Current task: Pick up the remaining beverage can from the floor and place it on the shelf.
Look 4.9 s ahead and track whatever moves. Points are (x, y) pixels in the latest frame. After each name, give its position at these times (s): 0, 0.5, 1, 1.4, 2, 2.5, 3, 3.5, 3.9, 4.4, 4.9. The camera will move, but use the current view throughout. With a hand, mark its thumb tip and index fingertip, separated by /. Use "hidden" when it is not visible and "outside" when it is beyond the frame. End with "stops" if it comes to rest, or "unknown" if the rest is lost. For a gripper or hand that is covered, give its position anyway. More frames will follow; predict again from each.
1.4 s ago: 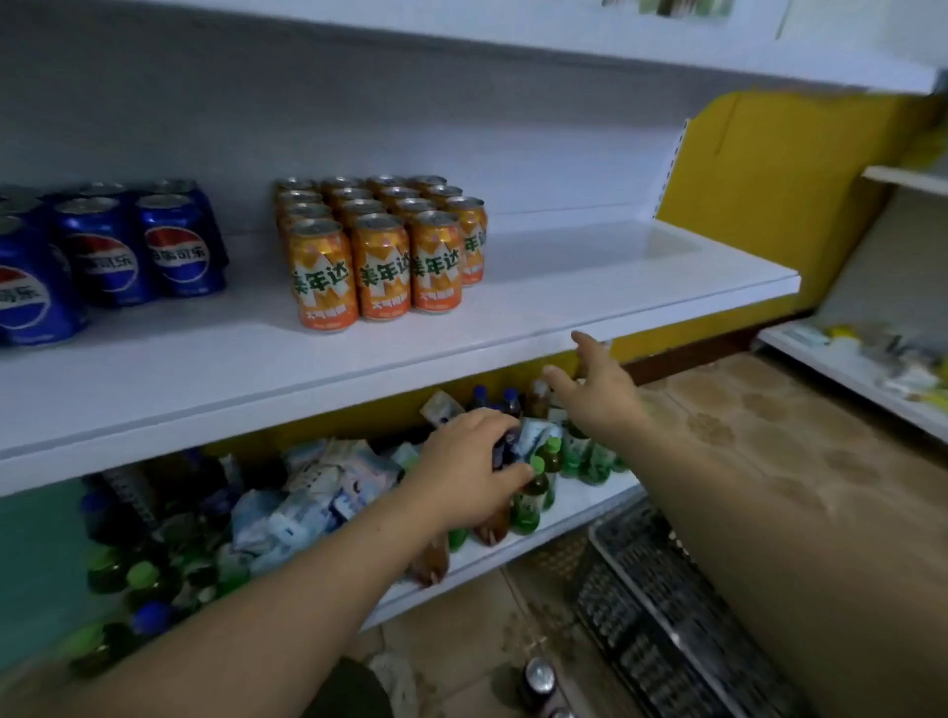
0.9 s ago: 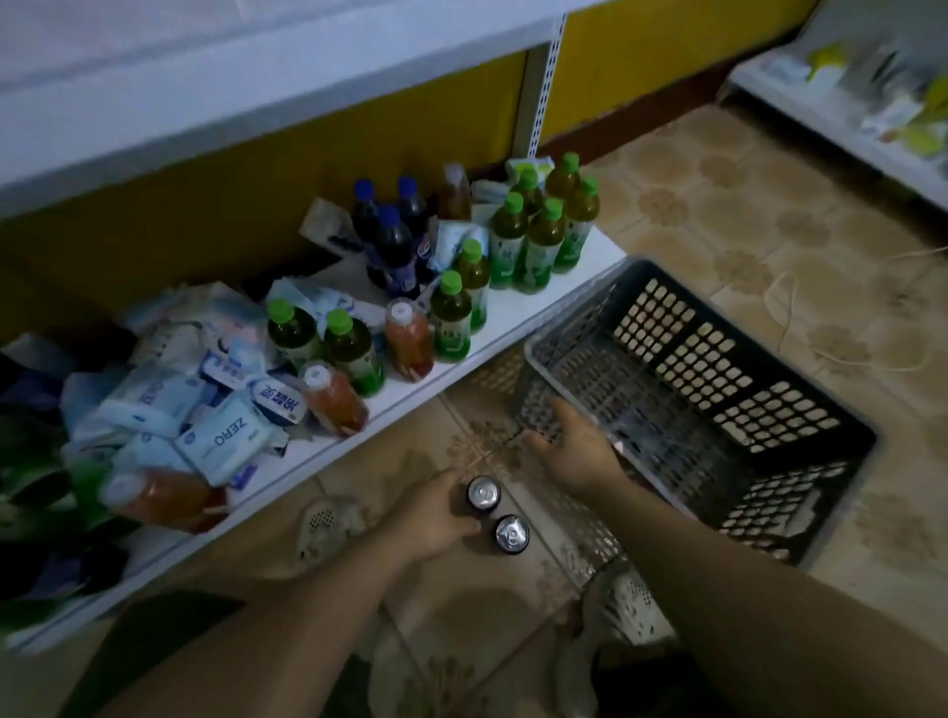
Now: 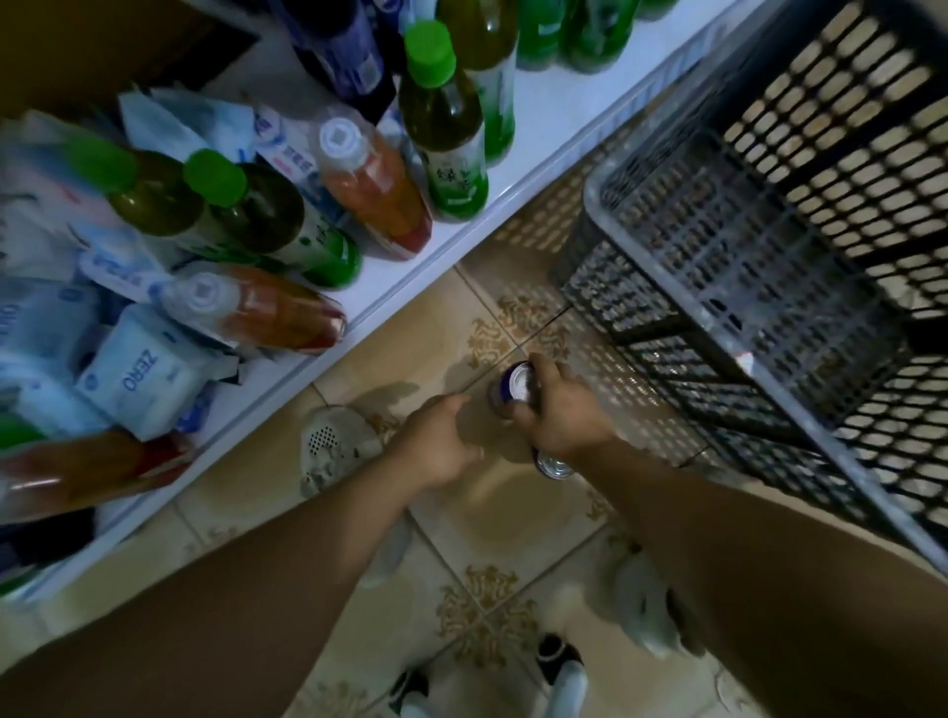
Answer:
blue Pepsi can: (512, 388) (499, 460) hidden hidden hidden hidden hidden hidden hidden hidden hidden
left hand: (485, 449)/(468, 391) (500, 574)/(424, 355) unknown
right hand: (517, 402)/(534, 353) (700, 274)/(719, 69) unknown

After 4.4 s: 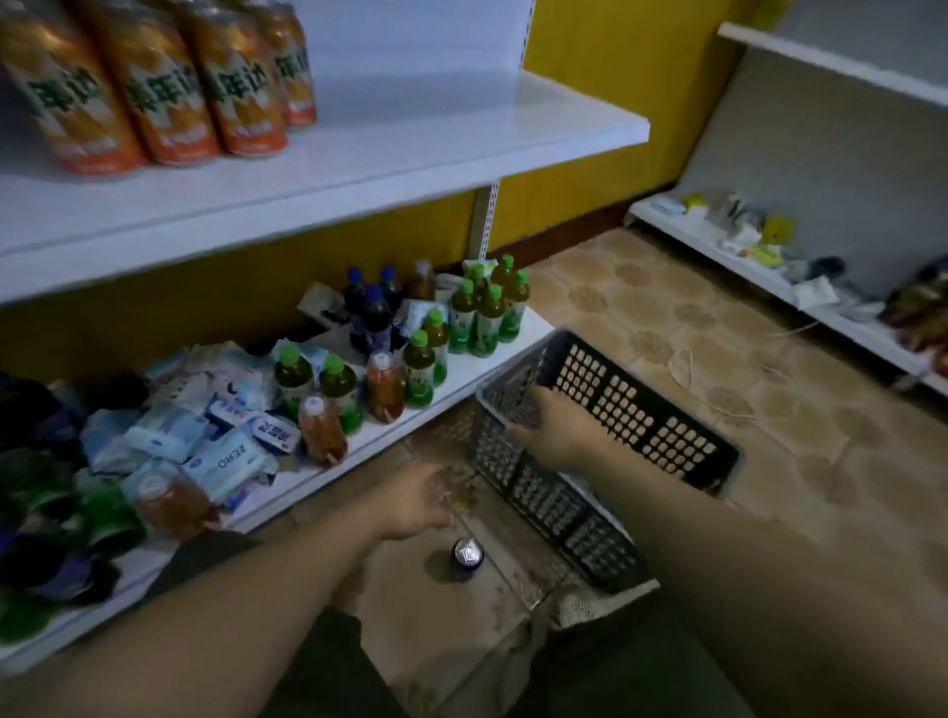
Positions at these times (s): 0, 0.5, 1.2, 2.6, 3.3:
blue Pepsi can: (465, 558) (465, 558) (453, 489) outside outside
left hand: (451, 523)/(442, 482) (442, 556)/(439, 520) (444, 513)/(446, 480) outside outside
right hand: (502, 422)/(524, 389) (469, 533)/(490, 511) (449, 482)/(462, 467) outside outside

